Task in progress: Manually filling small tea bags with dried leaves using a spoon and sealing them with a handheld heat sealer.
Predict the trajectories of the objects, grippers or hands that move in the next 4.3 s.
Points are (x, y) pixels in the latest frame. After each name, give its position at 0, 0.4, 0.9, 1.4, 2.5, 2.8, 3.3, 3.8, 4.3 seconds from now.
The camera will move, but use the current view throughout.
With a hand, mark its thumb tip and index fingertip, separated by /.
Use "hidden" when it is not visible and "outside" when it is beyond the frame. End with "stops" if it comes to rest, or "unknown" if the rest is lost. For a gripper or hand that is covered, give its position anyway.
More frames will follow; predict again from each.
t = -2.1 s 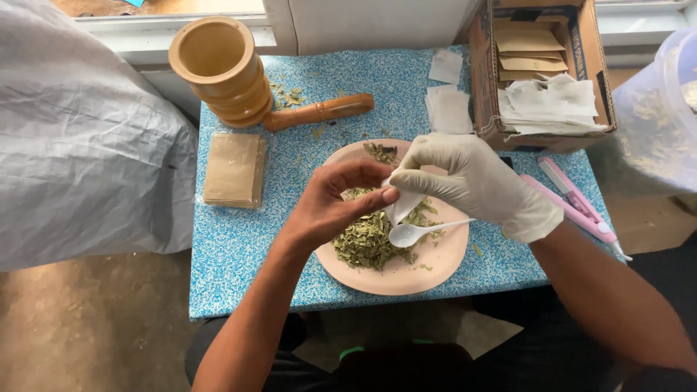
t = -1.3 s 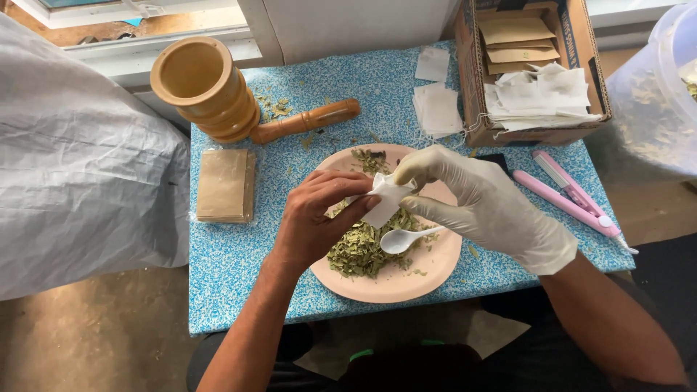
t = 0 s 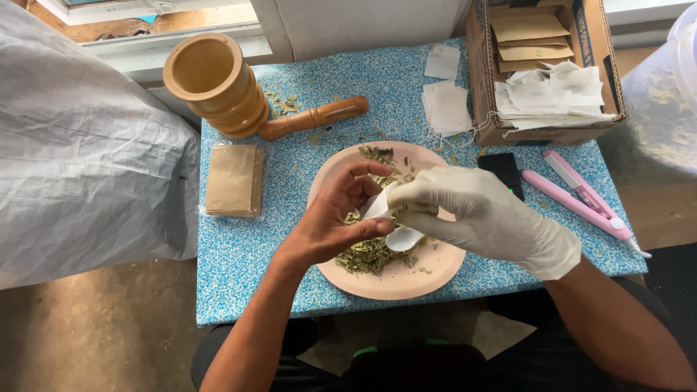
small white tea bag: (379, 206) (378, 210) (381, 207) (333, 187) (330, 195) (332, 196) (350, 207) (354, 213) (364, 220)
white plastic spoon: (406, 237) (406, 237) (406, 237) (406, 237) (417, 263) (413, 248) (424, 229) (421, 215) (426, 205)
left hand: (390, 227)/(390, 175) (395, 237)/(392, 181) (383, 226)/(384, 184) (333, 207)/(333, 168) (322, 211)/(333, 180) (326, 211)/(335, 182) (342, 224)/(354, 190) (352, 233)/(358, 197) (372, 242)/(368, 206)
right hand: (404, 217)/(389, 210) (398, 223)/(388, 218) (394, 215)/(380, 203) (447, 236)/(449, 216) (442, 257)/(445, 255) (436, 244)/(421, 240) (446, 232)/(437, 220) (448, 215)/(443, 203) (466, 200)/(449, 190)

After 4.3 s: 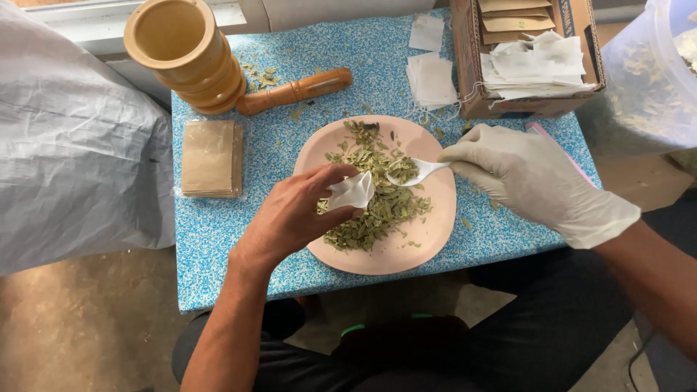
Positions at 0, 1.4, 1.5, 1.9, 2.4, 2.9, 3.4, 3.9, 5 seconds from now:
small white tea bag: (353, 193) (351, 178) (340, 170) (319, 157) (331, 166) (352, 179) (370, 191) (369, 192) (353, 170)
white plastic spoon: (420, 169) (391, 165) (419, 178) (441, 221) (419, 193) (430, 172) (425, 158) (408, 168) (437, 171)
left hand: (362, 215)/(356, 178) (359, 200)/(357, 166) (349, 192)/(346, 156) (334, 179)/(325, 146) (344, 191)/(339, 154) (362, 204)/(358, 163) (382, 211)/(375, 178) (381, 213)/(369, 186) (361, 196)/(354, 151)
right hand: (455, 169)/(438, 160) (460, 120)/(440, 135) (450, 175)/(453, 162) (465, 213)/(457, 211) (436, 192)/(431, 187) (454, 164)/(441, 161) (458, 156)/(439, 144) (439, 165)/(423, 149) (473, 178)/(461, 160)

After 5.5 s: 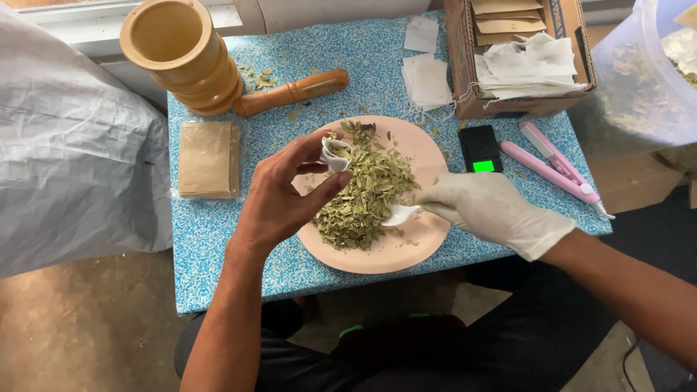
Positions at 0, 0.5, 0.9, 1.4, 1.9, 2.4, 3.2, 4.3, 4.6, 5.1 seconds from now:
small white tea bag: (335, 155) (344, 164) (360, 175) (360, 178) (343, 162) (356, 161) (371, 149) (370, 158) (369, 153) (373, 149)
white plastic spoon: (406, 212) (414, 189) (423, 149) (395, 149) (422, 188) (403, 216) stops
left hand: (348, 176)/(340, 132) (355, 187)/(349, 144) (369, 199)/(362, 151) (373, 198)/(366, 153) (359, 185)/(343, 140) (372, 183)/(358, 135) (352, 163)/(363, 134) (354, 159)/(352, 158) (349, 154)/(346, 154) (358, 158)/(358, 149)
right hand: (424, 210)/(417, 202) (438, 189)/(426, 183) (460, 150)/(441, 134) (446, 130)/(433, 131) (446, 176)/(437, 178) (412, 213)/(406, 195) (387, 152)/(387, 145) (386, 157)/(382, 146) (388, 139)/(374, 137) (396, 140)/(385, 149)

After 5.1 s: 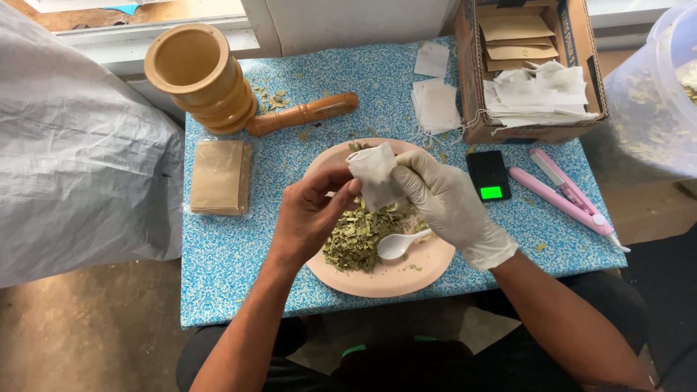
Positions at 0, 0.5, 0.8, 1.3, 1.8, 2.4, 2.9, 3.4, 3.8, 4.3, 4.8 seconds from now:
small white tea bag: (376, 176) (368, 173) (366, 174) (362, 173) (371, 172) (483, 160) stops
left hand: (362, 184)/(363, 175) (362, 188)/(352, 186) (368, 194)/(354, 193) (364, 188)/(358, 153) (377, 199)/(362, 152) (304, 159)/(270, 107) (300, 159)/(267, 109) (319, 166)/(316, 185) (321, 167)/(305, 184) (310, 159)/(299, 187) (306, 159)/(296, 193)
right hand: (400, 167)/(389, 175) (375, 188)/(382, 160) (372, 195)/(382, 175) (364, 196)/(371, 170) (376, 190)/(381, 170) (498, 167)/(502, 158) (497, 167)/(507, 146) (674, 27)/(614, 60) (671, 66)/(637, 69) (612, 104)/(599, 105) (503, 165)/(507, 152)

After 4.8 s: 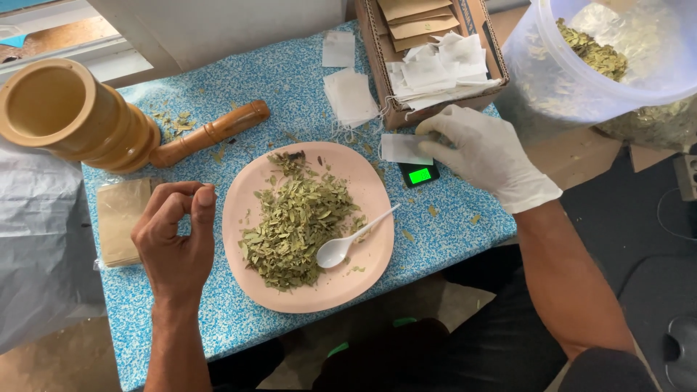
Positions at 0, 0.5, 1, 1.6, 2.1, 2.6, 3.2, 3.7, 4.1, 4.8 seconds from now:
small white tea bag: (406, 149) (401, 148) (399, 149) (393, 147) (322, 193) (300, 194) (313, 192) (274, 181) (250, 174) (260, 179)
left hand: (204, 188)/(206, 225) (209, 188)/(211, 227) (215, 189)/(213, 226) (227, 190)/(231, 213) (313, 221)/(309, 189) (305, 210)/(299, 190) (299, 211)/(301, 188) (260, 201)/(271, 182) (248, 199)/(249, 179) (256, 204)/(258, 179)
right hand: (421, 147)/(423, 133) (412, 157)/(415, 143) (409, 155)/(414, 139) (404, 150)/(404, 141) (333, 200)/(329, 200) (318, 195)/(320, 185) (308, 195)/(310, 188) (435, 139)/(437, 116) (474, 172)/(498, 139) (469, 184)/(465, 150)

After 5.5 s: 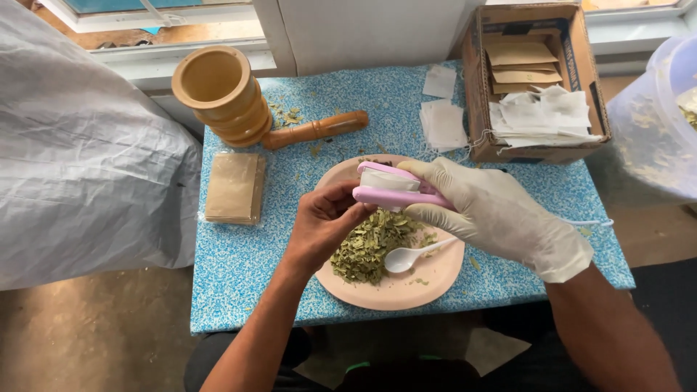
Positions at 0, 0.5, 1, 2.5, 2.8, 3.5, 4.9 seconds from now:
small white tea bag: (389, 185) (387, 185) (387, 200) (387, 193) (386, 192) (385, 204) (383, 203)
pink handheld heat sealer: (408, 192) (419, 171) (418, 169) (415, 186) (414, 187) (409, 188) (412, 181)
left hand: (373, 208)/(375, 187) (375, 205)/(379, 188) (378, 208)/(382, 185) (371, 205)/(371, 179) (371, 203)/(372, 178) (376, 213)/(371, 169) (372, 206)/(380, 191)
right hand: (411, 211)/(391, 159) (410, 207)/(395, 167) (410, 205)/(395, 170) (410, 215)/(393, 171) (405, 214)/(393, 182) (401, 212)/(389, 182) (409, 206)/(396, 175)

